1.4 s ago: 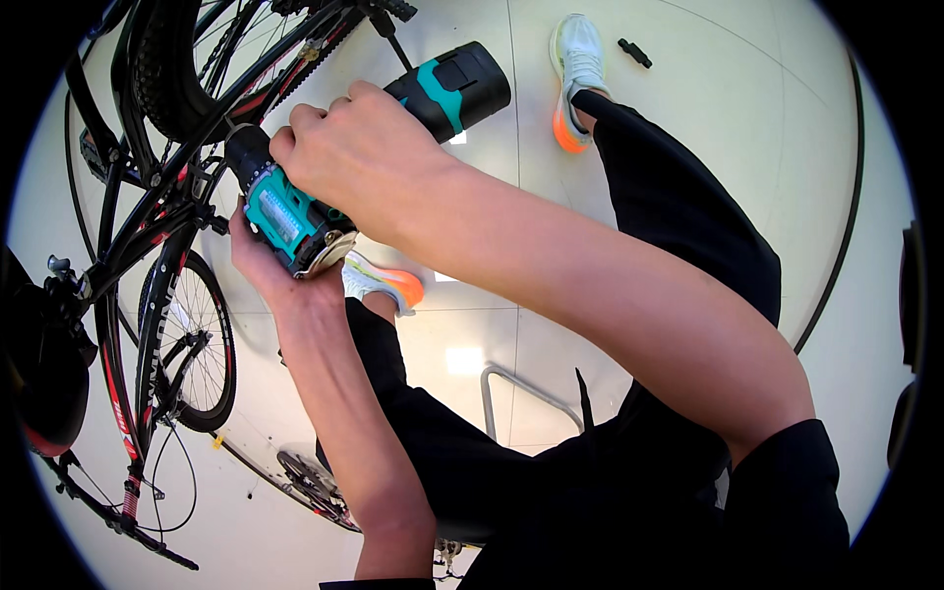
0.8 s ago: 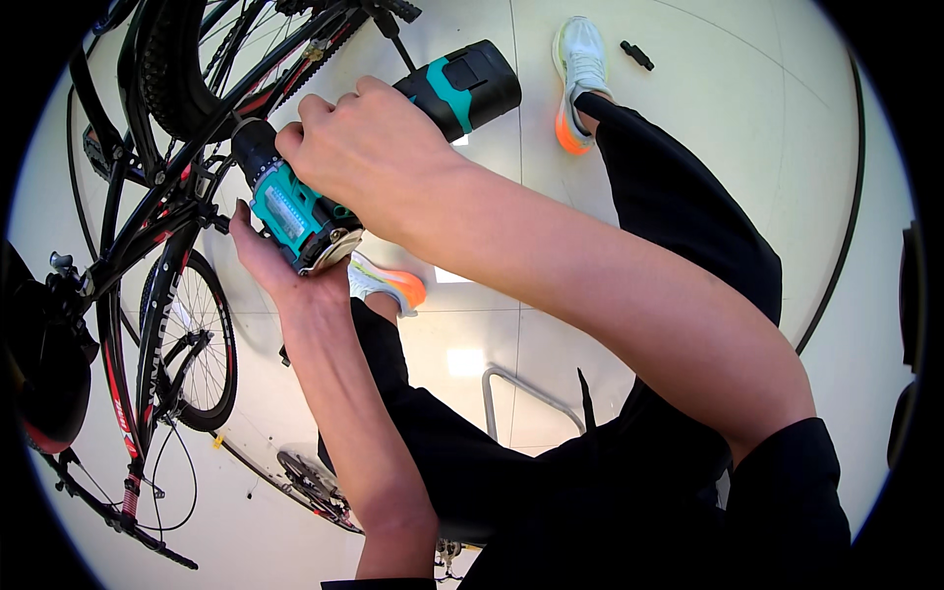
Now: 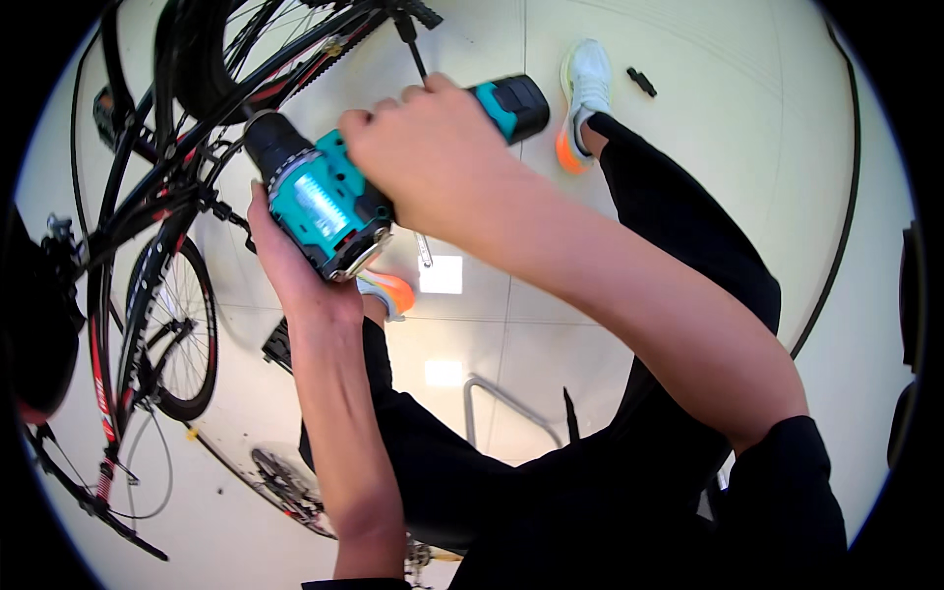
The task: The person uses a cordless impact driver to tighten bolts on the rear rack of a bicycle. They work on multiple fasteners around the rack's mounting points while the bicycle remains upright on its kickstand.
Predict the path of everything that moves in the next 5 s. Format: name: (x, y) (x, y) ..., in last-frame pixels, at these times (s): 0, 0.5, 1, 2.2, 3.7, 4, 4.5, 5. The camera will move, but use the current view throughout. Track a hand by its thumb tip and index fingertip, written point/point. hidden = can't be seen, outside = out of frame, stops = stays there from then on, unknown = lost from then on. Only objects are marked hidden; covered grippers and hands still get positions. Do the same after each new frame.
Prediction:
teal and black cordless drill: (339, 192) (405, 123) (337, 135) (306, 136) (304, 143) (307, 139) (305, 143) (308, 135)
left hand: (251, 191)/(304, 159) (383, 202)/(438, 224) (343, 204)/(418, 194) (307, 206)/(385, 187) (320, 202)/(338, 228) (304, 201)/(375, 194) (318, 206)/(350, 211) (318, 203)/(368, 194)
right hand: (404, 174)/(384, 140) (370, 229)/(333, 205) (320, 248)/(294, 216) (282, 242)/(265, 209) (294, 239)/(265, 203) (291, 240)/(262, 204) (286, 243)/(266, 207) (289, 243)/(272, 205)

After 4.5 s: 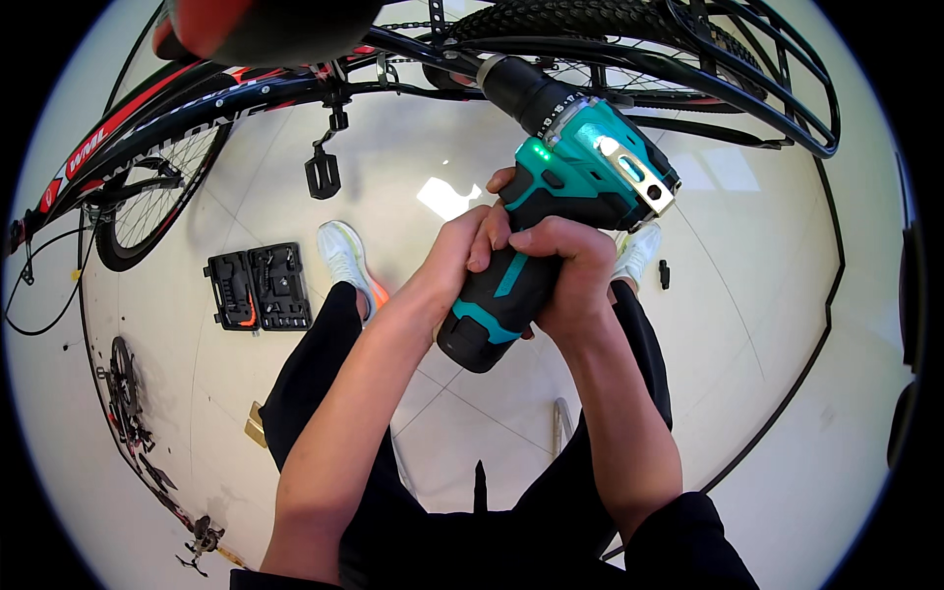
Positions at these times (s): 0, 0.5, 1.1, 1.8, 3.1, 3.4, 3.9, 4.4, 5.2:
teal and black cordless drill: (561, 183) (564, 179) (563, 179) (557, 176) (626, 241) (613, 230) (589, 225) (566, 245) (558, 227)
left hand: (493, 215)/(514, 240) (502, 215)/(533, 240) (503, 211)/(544, 233) (503, 211)/(540, 226) (606, 241)/(627, 249) (629, 226)/(646, 231) (657, 224)/(658, 221) (614, 267)/(610, 245) (551, 215)/(566, 219)
right hand: (536, 240)/(495, 188) (530, 240)/(496, 190) (525, 236)/(499, 194) (517, 233)/(498, 194) (609, 267)/(642, 234) (617, 248)/(653, 204) (592, 257)/(630, 197) (588, 288)/(636, 225) (554, 270)/(615, 210)

